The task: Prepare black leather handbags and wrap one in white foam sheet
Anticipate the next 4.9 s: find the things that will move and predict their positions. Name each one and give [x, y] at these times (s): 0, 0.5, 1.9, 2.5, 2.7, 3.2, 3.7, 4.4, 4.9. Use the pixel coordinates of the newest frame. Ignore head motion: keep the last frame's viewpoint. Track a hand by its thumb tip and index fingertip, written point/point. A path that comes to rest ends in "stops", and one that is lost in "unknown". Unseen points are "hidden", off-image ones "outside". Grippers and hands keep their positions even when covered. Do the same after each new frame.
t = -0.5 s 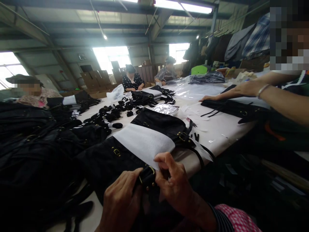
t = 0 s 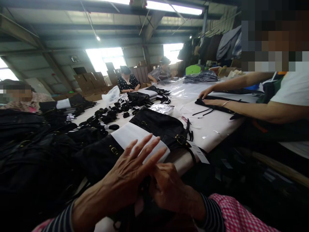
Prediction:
black leather handbag with gold buckles: [133, 152] [135, 150] [133, 152] [136, 150] [137, 149] [137, 147] stops
white foam sheet: [136, 139] [129, 139] stops
white paper hang tag: [199, 153] [199, 153] hidden hidden hidden hidden [198, 132] hidden hidden
left hand: [134, 178]/[162, 154] [136, 180]/[164, 164] [151, 188]/[165, 167] [170, 150]/[167, 148] [168, 151]/[170, 150] [163, 148]/[166, 151] [161, 140]/[159, 145] [162, 139]/[160, 146] [171, 156]/[174, 158]
right hand: [154, 183]/[145, 175] [174, 160]/[167, 154] [185, 143]/[186, 147] [188, 142]/[189, 146] [188, 147]/[191, 153] [194, 141]/[196, 147] [187, 150]/[180, 144] unknown

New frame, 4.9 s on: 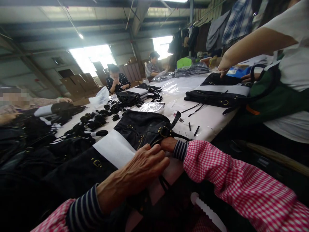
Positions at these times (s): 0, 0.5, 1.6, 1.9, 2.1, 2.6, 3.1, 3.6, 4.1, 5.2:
black leather handbag with gold buckles: [122, 157] [119, 155] [117, 155] [117, 155] [118, 154] [116, 154] [116, 153] [111, 154] [110, 152] [116, 150]
coiled black shoulder strap: hidden hidden hidden hidden hidden hidden hidden [151, 139] [152, 151] [172, 121]
left hand: [159, 163]/[162, 164] [148, 150]/[154, 150] [141, 149]/[148, 149] [143, 149]/[148, 150] [143, 151]/[150, 147] [141, 147]/[145, 145] [149, 153]/[148, 155] [140, 150]/[139, 154] [141, 151]/[142, 140] [150, 147]/[154, 141]

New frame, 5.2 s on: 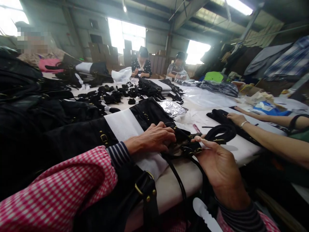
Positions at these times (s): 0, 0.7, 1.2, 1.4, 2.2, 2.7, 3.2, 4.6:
coiled black shoulder strap: [216, 137] [210, 135] [213, 141] [222, 156] [220, 160] [220, 160] [221, 169] [204, 189]
left hand: [167, 150]/[174, 145] [180, 142]/[174, 144] [188, 148]/[180, 153] [186, 140]/[178, 145] [172, 156]/[186, 149] [171, 154]/[180, 145] [172, 155]/[180, 147] [172, 156]/[179, 146]
right hand: [201, 138]/[202, 135] [189, 137]/[189, 142] [192, 144]/[197, 159] [213, 155]/[200, 179] [187, 164]/[191, 173] [180, 160]/[181, 169] [180, 157]/[176, 154] [182, 151]/[182, 156]

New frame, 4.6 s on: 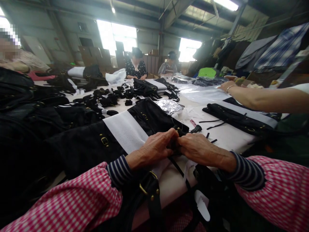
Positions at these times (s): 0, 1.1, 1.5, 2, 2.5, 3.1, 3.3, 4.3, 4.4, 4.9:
left hand: [173, 152]/[178, 141] [169, 148]/[178, 140] [169, 148]/[177, 141] [167, 147]/[178, 135] [168, 146]/[176, 140] [174, 143]/[174, 143] [179, 152]/[176, 152] [181, 143]/[181, 142] [181, 141]/[182, 141] [181, 140]/[185, 140]
right hand: [182, 146]/[182, 151] [184, 150]/[180, 155] [184, 146]/[180, 151] [181, 147]/[178, 151] [186, 147]/[184, 149] [184, 149]/[185, 153] [182, 145]/[182, 150] [188, 131]/[179, 124] [187, 132]/[177, 123] [182, 150]/[176, 121]

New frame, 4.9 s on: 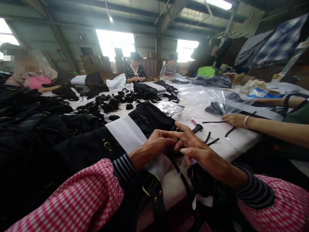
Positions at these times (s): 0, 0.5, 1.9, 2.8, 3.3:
coiled black shoulder strap: [200, 180] [202, 188] [203, 185] [204, 184] [201, 188]
left hand: [181, 142]/[186, 141] [182, 140]/[180, 147] [178, 135]/[178, 142] [176, 133]/[178, 138] [179, 147]/[179, 149]
right hand: [182, 151]/[175, 123] [181, 157]/[172, 127] [189, 147]/[182, 138] [183, 147]/[182, 150] [181, 147]/[182, 150]

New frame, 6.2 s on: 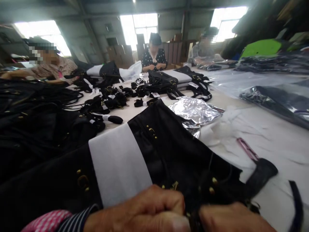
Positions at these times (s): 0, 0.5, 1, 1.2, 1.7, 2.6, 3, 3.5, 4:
black leather handbag with gold buckles: [125, 177] [110, 198] [107, 197] [107, 196] [97, 214] [101, 220] outside [105, 220] [108, 213]
left hand: [190, 226]/[165, 231] [184, 227]/outside outside outside outside unknown

